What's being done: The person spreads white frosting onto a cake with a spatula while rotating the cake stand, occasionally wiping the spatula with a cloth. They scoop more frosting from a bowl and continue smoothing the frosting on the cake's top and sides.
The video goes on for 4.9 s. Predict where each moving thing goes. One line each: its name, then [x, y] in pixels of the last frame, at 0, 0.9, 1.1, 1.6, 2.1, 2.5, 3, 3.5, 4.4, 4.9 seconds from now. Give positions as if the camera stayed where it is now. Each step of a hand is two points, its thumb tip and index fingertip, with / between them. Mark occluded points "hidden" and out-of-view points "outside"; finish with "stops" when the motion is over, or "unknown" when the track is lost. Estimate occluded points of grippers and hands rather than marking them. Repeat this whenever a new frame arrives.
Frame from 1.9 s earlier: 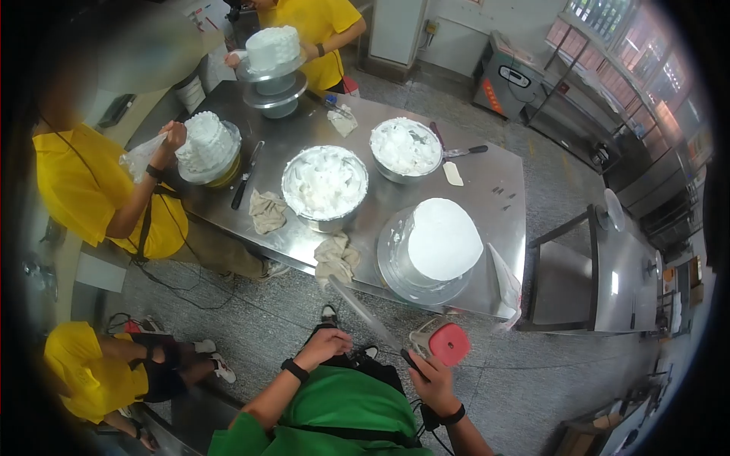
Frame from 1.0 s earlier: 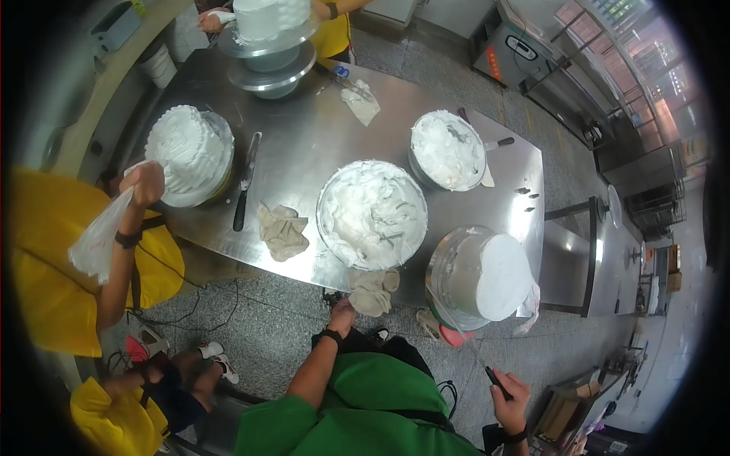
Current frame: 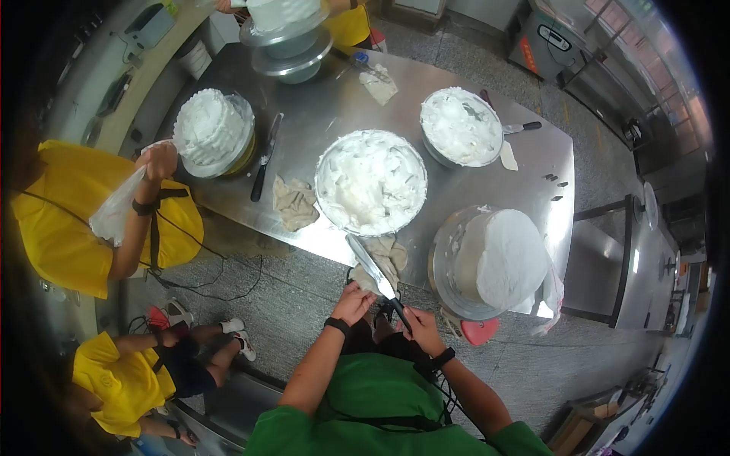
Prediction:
long icing spatula with black handle: [380, 282] [419, 308] [429, 321] [445, 347] [439, 362] [534, 302] [529, 216] [492, 230] [449, 244] [457, 243]
beige wiping cloth: [382, 262] [393, 254] stops
left hand: [368, 285]/[370, 278] [389, 262]/[388, 261] [391, 255]/[389, 256] [392, 256]/[384, 258] [375, 290]/[379, 295] [416, 297]/[425, 291] [436, 315]/[442, 302] [445, 315]/[450, 299] [455, 335]/[468, 312] [453, 332]/[465, 312]
right hand: [406, 311]/[396, 313] [437, 329]/[430, 339] [449, 352]/[443, 360] [469, 384]/[465, 375] [483, 398]/[477, 388] [570, 364]/[568, 347] [578, 260]/[577, 233] [542, 260]/[530, 232] [490, 257]/[479, 243] [497, 255]/[487, 243]

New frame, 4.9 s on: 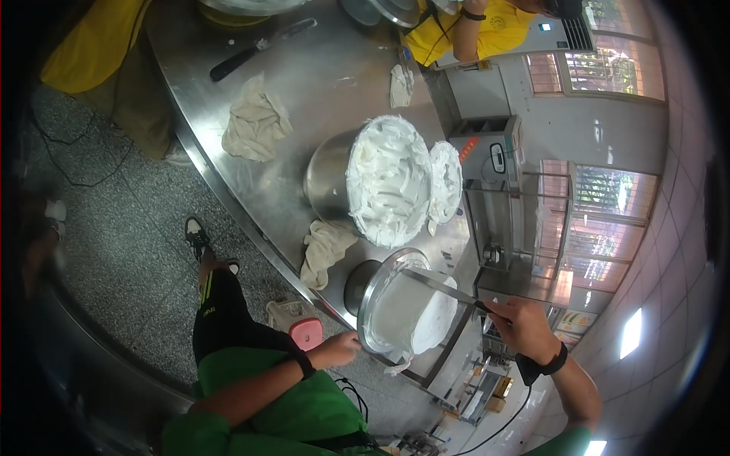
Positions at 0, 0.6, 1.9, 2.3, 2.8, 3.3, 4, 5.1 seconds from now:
long icing spatula with black handle: [454, 293] [451, 295] [447, 292] [446, 292] [446, 293] [448, 295] [451, 299] [486, 356]
left hand: [352, 356]/[365, 340] [356, 342]/[366, 328] [359, 319]/[372, 300] [358, 311]/[365, 289] [361, 315]/[370, 293] [363, 309]/[365, 287] [371, 296]/[373, 271] [351, 319]/[357, 309]
right hand: [495, 317]/[489, 306] [492, 320]/[487, 307] [491, 319]/[484, 305] [490, 319]/[483, 305] [491, 319]/[483, 306] [492, 321]/[484, 308] [491, 323]/[484, 310] [511, 395]/[496, 396]

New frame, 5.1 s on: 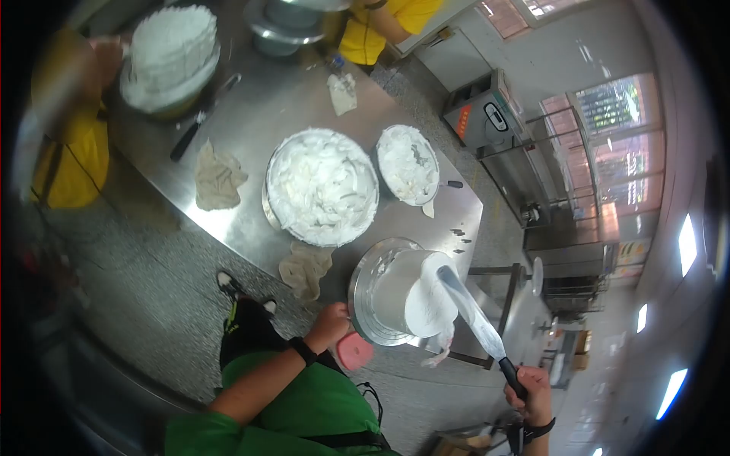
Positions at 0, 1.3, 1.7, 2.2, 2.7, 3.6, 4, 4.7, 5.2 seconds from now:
long icing spatula with black handle: [484, 331] [320, 242] [319, 300] [332, 315] [320, 288] [328, 343] [407, 381] [407, 325] [408, 319]
beige wiping cloth: [305, 270] [305, 270] [305, 270] [305, 270] [307, 261] [304, 259] [321, 275] [316, 358] [361, 404]
left hand: [347, 319]/[352, 310] [235, 346]/[241, 341] [241, 344]/[249, 340] [284, 287]/[278, 285] [291, 277]/[287, 278] [299, 275]/[296, 273] [303, 295]/[299, 298] [294, 369]/[295, 358] [343, 426]/[359, 400]
right hand: [523, 371]/[507, 374] [331, 304]/[343, 286] [338, 348]/[345, 334] [349, 365]/[348, 351] [331, 336]/[325, 327] [359, 378]/[351, 378] [416, 413]/[410, 416] [409, 337]/[418, 331] [346, 447]/[345, 448]

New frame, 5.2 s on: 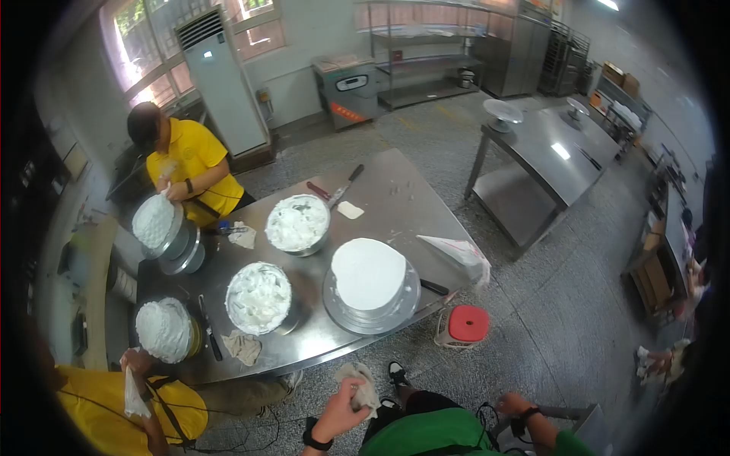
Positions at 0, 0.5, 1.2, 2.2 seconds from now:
beige wiping cloth: [360, 386] [500, 368] [580, 248] [464, 100]
left hand: [367, 409]/[359, 385] [496, 383]/[490, 361] [574, 265]/[568, 249] [468, 110]/[460, 104]
right hand: [495, 407]/[500, 407] [537, 409]/[538, 410] [582, 302]/[579, 301] [500, 147]/[499, 150]

